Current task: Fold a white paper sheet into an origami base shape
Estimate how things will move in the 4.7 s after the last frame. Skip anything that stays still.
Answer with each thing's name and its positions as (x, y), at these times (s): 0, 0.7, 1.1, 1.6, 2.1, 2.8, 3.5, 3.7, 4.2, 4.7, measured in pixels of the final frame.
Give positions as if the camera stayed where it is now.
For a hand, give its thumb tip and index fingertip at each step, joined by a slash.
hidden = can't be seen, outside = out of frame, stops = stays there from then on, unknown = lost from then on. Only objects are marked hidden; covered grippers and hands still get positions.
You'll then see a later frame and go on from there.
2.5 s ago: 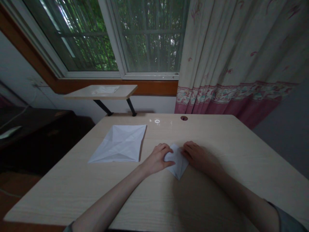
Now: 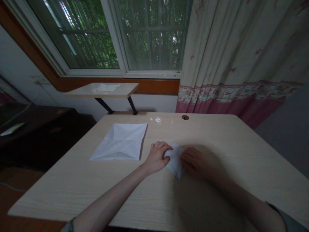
left hand: (166, 157)/(173, 151) (168, 160)/(174, 151) (169, 159)/(174, 151) (169, 152)/(173, 147) (168, 151)/(172, 143) (168, 151)/(172, 151) (174, 157)/(177, 154) (175, 160)/(177, 153) (176, 161)/(176, 150) (169, 153)/(175, 149)
right hand: (183, 162)/(179, 163) (187, 159)/(178, 153) (186, 157)/(178, 154) (185, 153)/(181, 152) (186, 150)/(182, 143) (186, 150)/(180, 145) (183, 150)/(178, 142) (184, 152)/(176, 146) stops

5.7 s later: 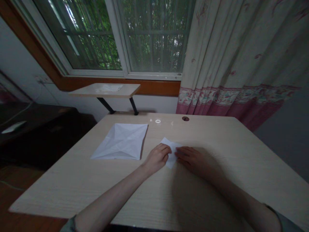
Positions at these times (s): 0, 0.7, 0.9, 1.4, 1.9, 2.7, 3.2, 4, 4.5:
left hand: (167, 154)/(173, 155) (173, 159)/(172, 158) (172, 158)/(172, 157) (174, 156)/(174, 157) (173, 154)/(171, 155) (173, 156)/(171, 153) (173, 157)/(172, 153) (168, 156)/(173, 158) (167, 154)/(172, 155)
right hand: (180, 159)/(175, 156) (184, 162)/(175, 158) (182, 160)/(175, 156) (180, 158)/(178, 159) (181, 154)/(181, 157) (183, 154)/(180, 151) (184, 155)/(178, 150) (181, 156)/(175, 151) (183, 153)/(177, 152)

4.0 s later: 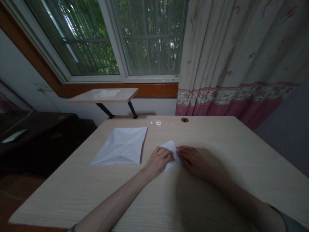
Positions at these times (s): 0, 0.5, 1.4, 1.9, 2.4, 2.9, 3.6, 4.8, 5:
small folded white paper: (172, 154) (175, 155) (177, 153) (177, 153) (178, 152) (178, 153) (178, 154) (179, 157) (179, 157)
left hand: (169, 159)/(174, 161) (167, 157)/(172, 157) (170, 157)/(175, 155) (177, 166)/(176, 156) (173, 163)/(177, 157) (174, 163)/(176, 157) (173, 158)/(174, 158) (175, 160)/(176, 153) (175, 160)/(177, 155)
right hand: (182, 158)/(176, 153) (184, 155)/(178, 154) (186, 157)/(181, 158) (185, 157)/(178, 153) (189, 158)/(179, 154) (186, 162)/(177, 156) (183, 159)/(178, 160) (184, 159)/(176, 156) (185, 159)/(176, 156)

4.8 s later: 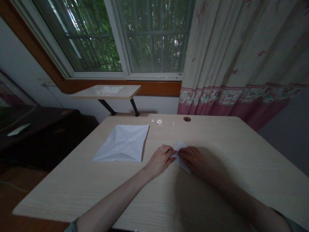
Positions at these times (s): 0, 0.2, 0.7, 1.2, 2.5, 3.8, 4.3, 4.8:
left hand: (176, 159)/(178, 153) (176, 159)/(178, 154) (174, 159)/(178, 154) (174, 158)/(178, 155) (175, 155)/(178, 157) (174, 159)/(176, 157) (172, 160)/(178, 156) (171, 153)/(175, 151)

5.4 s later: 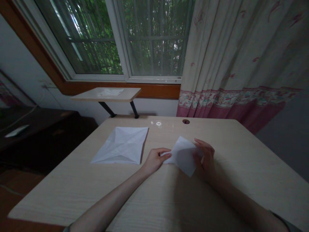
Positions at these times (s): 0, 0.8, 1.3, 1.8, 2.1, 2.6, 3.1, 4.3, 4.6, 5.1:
small folded white paper: (184, 155) (180, 159) (178, 159) (178, 160) (178, 163) (175, 164) (174, 158) (177, 159) stops
left hand: (171, 154)/(172, 152) (170, 154)/(172, 151) (169, 155)/(171, 151) (172, 160)/(172, 154) (171, 158)/(170, 153) (169, 156)/(168, 152) (166, 151)/(168, 150) (178, 173)/(177, 157) (178, 173)/(177, 158) (173, 158)/(174, 159)
right hand: (196, 153)/(195, 143) (184, 162)/(175, 156) (182, 162)/(174, 156) (182, 162)/(175, 156) (184, 163)/(177, 158) (184, 166)/(177, 165) (183, 163)/(175, 158) (183, 166)/(177, 155) (184, 172)/(178, 155) (184, 170)/(178, 154)

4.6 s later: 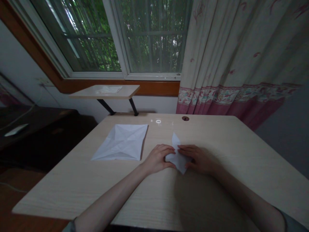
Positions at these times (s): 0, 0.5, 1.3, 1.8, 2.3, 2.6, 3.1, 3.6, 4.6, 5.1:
small folded white paper: (178, 156) (178, 155) (178, 154) (178, 154) (178, 154) (179, 152) (178, 152) (179, 152) (176, 149) (175, 148)
left hand: (177, 168)/(177, 154) (173, 154)/(174, 155) (179, 166)/(174, 148) (178, 166)/(175, 149) (178, 166)/(172, 147) (177, 166)/(172, 144) (177, 166)/(172, 147) (177, 166)/(174, 148) (175, 159)/(177, 146) (175, 160)/(178, 145)
right hand: (183, 167)/(177, 151) (184, 165)/(178, 151) (188, 151)/(181, 145) (188, 151)/(184, 147) (188, 149)/(186, 145) (188, 148)/(187, 143) (189, 149)/(187, 143) (188, 149)/(186, 144) (188, 150)/(184, 147) (188, 152)/(184, 145)

